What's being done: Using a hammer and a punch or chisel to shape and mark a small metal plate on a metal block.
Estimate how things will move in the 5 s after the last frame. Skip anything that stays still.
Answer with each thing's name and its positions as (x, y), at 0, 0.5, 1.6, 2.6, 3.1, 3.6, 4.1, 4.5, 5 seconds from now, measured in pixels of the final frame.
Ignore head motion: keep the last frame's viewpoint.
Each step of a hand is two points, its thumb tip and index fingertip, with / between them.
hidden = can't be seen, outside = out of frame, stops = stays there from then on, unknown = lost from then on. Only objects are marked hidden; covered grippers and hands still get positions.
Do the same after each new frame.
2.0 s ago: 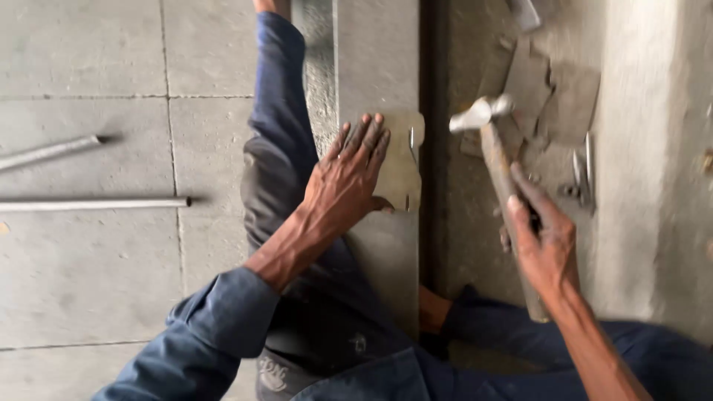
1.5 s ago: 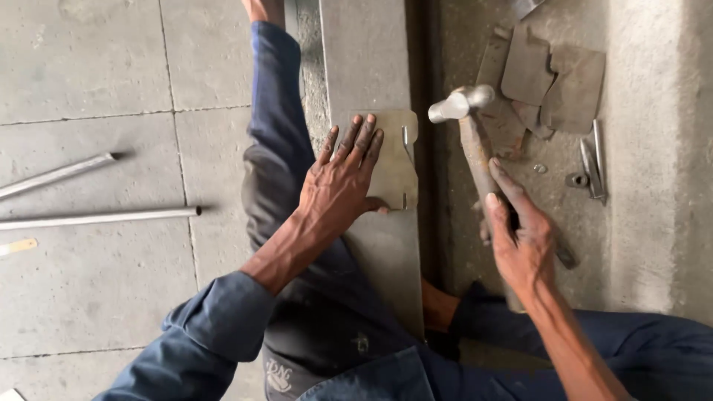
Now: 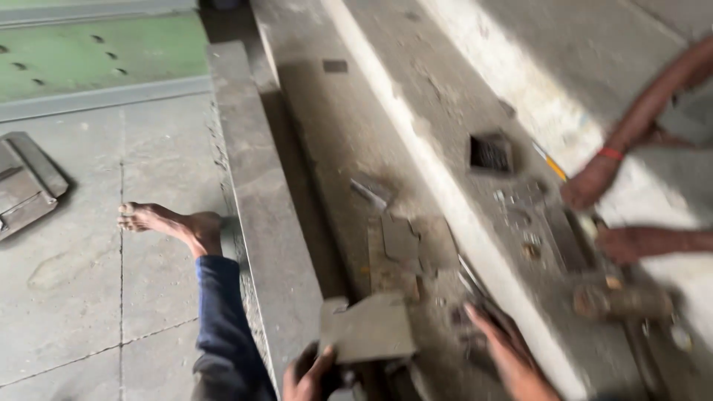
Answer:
ball-peen hammer with wooden handle: hidden hidden (415, 350) (385, 319) (367, 300) (356, 302) (365, 312) (379, 313) (372, 295)
metal plate with two slots: (368, 329) (227, 223) hidden hidden hidden hidden hidden hidden hidden
notched metal plate with rounded tab: (437, 242) (437, 242) (434, 211) (290, 278) (296, 272) (299, 270) (294, 261) (297, 276) (296, 280)
left hand: (337, 346)/(342, 341) (231, 209)/(200, 199) (282, 331)/(288, 328) (296, 267)/(275, 259) (304, 259)/(278, 255) (306, 262)/(281, 251) (303, 258)/(278, 253) (300, 259)/(275, 253) (291, 259)/(270, 255)
right hand: (474, 322)/(467, 316) (476, 279)/(467, 276) (422, 238)/(443, 219) unknown

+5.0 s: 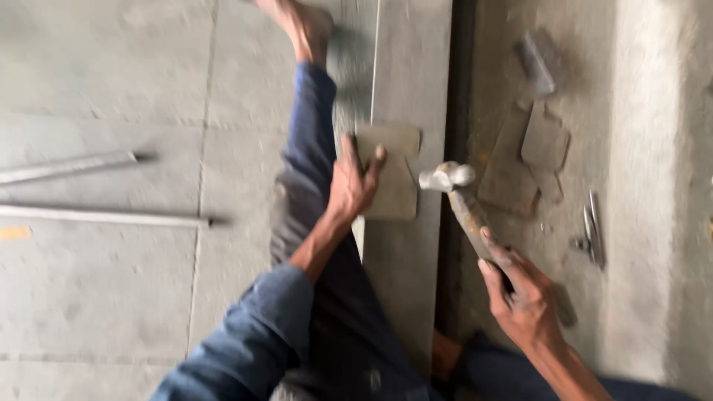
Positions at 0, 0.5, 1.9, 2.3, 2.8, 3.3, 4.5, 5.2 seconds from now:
ball-peen hammer with wooden handle: (475, 228) (461, 203) (453, 143) (508, 193) (467, 199) (459, 181) (453, 229) (505, 277)
notched metal plate with rounded tab: (387, 173) (389, 184) (391, 172) (358, 162) (363, 168) (364, 170) (362, 152) (385, 194)
left hand: (383, 143)/(354, 126) (380, 153)/(355, 129) (384, 153)/(355, 132) (379, 159)/(359, 131) (380, 160)/(354, 139) (379, 158)/(356, 135) (384, 151)/(360, 127) (384, 190)/(340, 139)
right hand: (481, 255)/(479, 227) (469, 224)/(466, 195) (464, 174)/(461, 145) (505, 212)/(509, 172) (473, 227)/(471, 195) (469, 210)/(466, 178) (470, 259)/(462, 239) (513, 307)/(515, 277)

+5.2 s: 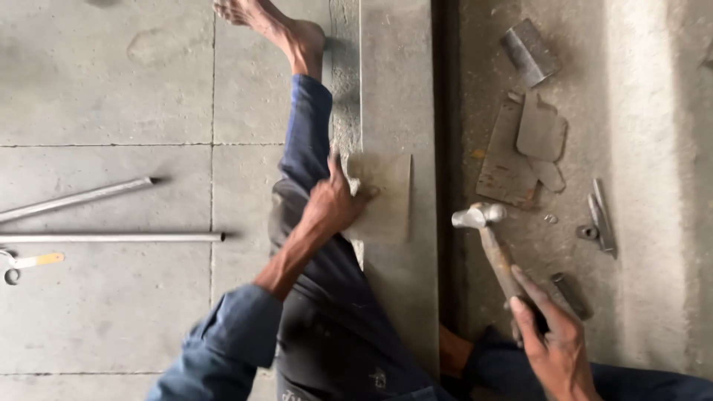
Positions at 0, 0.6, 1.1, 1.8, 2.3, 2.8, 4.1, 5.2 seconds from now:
ball-peen hammer with wooden handle: (504, 273) (458, 180) (449, 199) (448, 207) (448, 218) (444, 257) (481, 257) (447, 239)
notched metal plate with rounded tab: (378, 197) (379, 206) (379, 207) (380, 198) (378, 188) (374, 196) (341, 205) (363, 194)
left hand: (376, 194)/(329, 146) (382, 188)/(345, 167) (380, 184)/(348, 166) (380, 180)/(345, 158) (379, 178)/(348, 159) (377, 188)/(345, 167) (331, 179)/(317, 161) (370, 202)/(343, 143)
right hand: (513, 303)/(513, 272) (477, 215)/(469, 184) (464, 226)/(458, 200) (468, 232)/(461, 205) (472, 248)/(466, 227) (467, 283)/(464, 255) (497, 290)/(493, 257) (462, 268)/(452, 242)

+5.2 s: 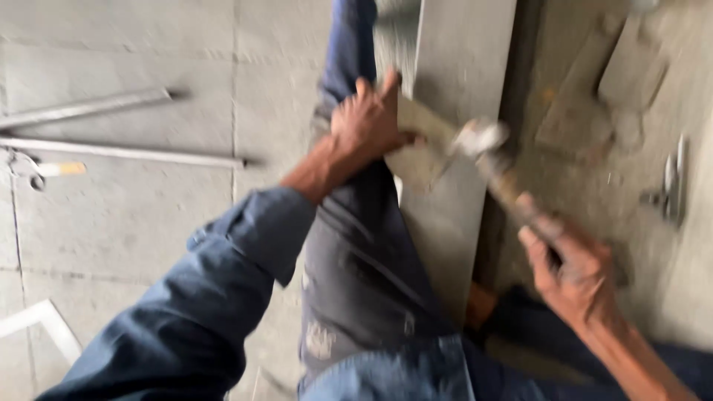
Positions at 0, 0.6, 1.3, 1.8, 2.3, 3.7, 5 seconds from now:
ball-peen hammer with wooden handle: (517, 204) (515, 218) (489, 213) (475, 322) (475, 322) (668, 281) (586, 289)
notched metal plate with rounded tab: (414, 139) (425, 138) (425, 146) (417, 138) (475, 134) stops
flat steel chisel: (619, 265) (619, 265) (619, 265) (619, 265) (626, 253) (451, 132) (474, 139)
left hand: (421, 149)/(396, 75) (428, 147)/(398, 70) (427, 146)/(401, 71) (430, 141)/(455, 80) (563, 225)/(545, 187) (456, 147)/(446, 148) (469, 158)/(462, 156)
right hand: (524, 237)/(518, 206) (524, 242)/(517, 214) (508, 248)/(492, 214) (510, 294)/(513, 274) (613, 249)/(602, 239) (623, 299)/(659, 265) (565, 310)/(593, 319)

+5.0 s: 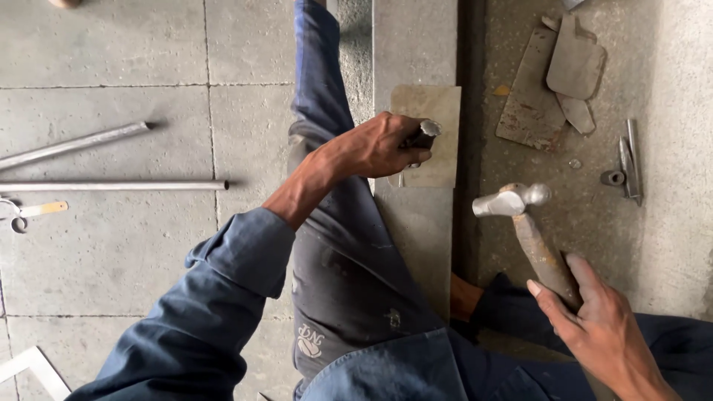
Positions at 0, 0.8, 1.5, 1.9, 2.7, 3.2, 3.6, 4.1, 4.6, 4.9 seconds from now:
ball-peen hammer with wooden handle: (546, 265) (468, 284) (461, 314) (461, 314) (461, 314) (455, 295) (508, 308) (599, 205) (501, 306) (501, 306)
notched metal plate with rounded tab: (427, 134) (427, 134) (432, 143) (423, 137) (424, 138) (428, 141) (456, 115) (426, 123) (428, 136) (474, 210)
flat steel chisel: (424, 135) (362, 133) (402, 170) (381, 171) (341, 172) (379, 248) stops
left hand: (429, 153)/(422, 152) (386, 156)/(383, 152) (400, 182)/(387, 174) (401, 183)/(382, 182) (356, 187)/(349, 181) (407, 193)/(407, 182) (489, 104)/(492, 96) (419, 131)/(414, 125) (432, 125)/(422, 126) (481, 198)/(472, 189)
right hand: (534, 288)/(560, 294) (467, 299)/(491, 279) (427, 162)/(437, 152) (426, 160)/(448, 147) (468, 166)/(483, 154) (438, 304)/(453, 269) (501, 350)/(506, 320) (566, 240)/(599, 183) (483, 277)/(490, 249) (523, 207)/(546, 181)

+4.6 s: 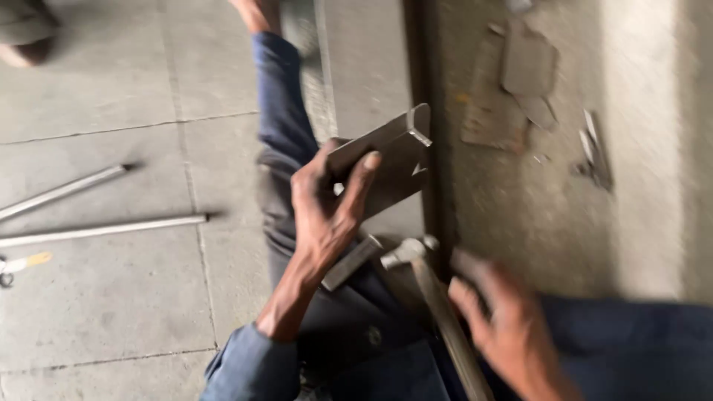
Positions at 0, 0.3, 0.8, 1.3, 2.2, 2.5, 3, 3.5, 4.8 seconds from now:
ball-peen hammer with wooden handle: (443, 314) (443, 314) (443, 314) (443, 314) (460, 330) (493, 220) (426, 194) (429, 172) (417, 132)
notched metal plate with rounded tab: (380, 165) (427, 234) (432, 285) (430, 291) (371, 165) (339, 153) (349, 148) (350, 150) (351, 158)
left hand: (375, 157)/(368, 159) (424, 226)/(418, 217) (443, 241)/(437, 239) (437, 236)/(434, 239) (383, 164)/(353, 104) (345, 160)/(317, 140) (355, 156)/(329, 135) (356, 153)/(328, 132) (355, 156)/(329, 139)
right hand: (457, 295)/(461, 266) (474, 226)/(490, 200) (484, 240)/(499, 228) (479, 254)/(497, 261) (453, 350)/(466, 299) (498, 256)/(513, 210) (453, 211)/(439, 183) (451, 192)/(446, 157) (436, 143)/(425, 113)

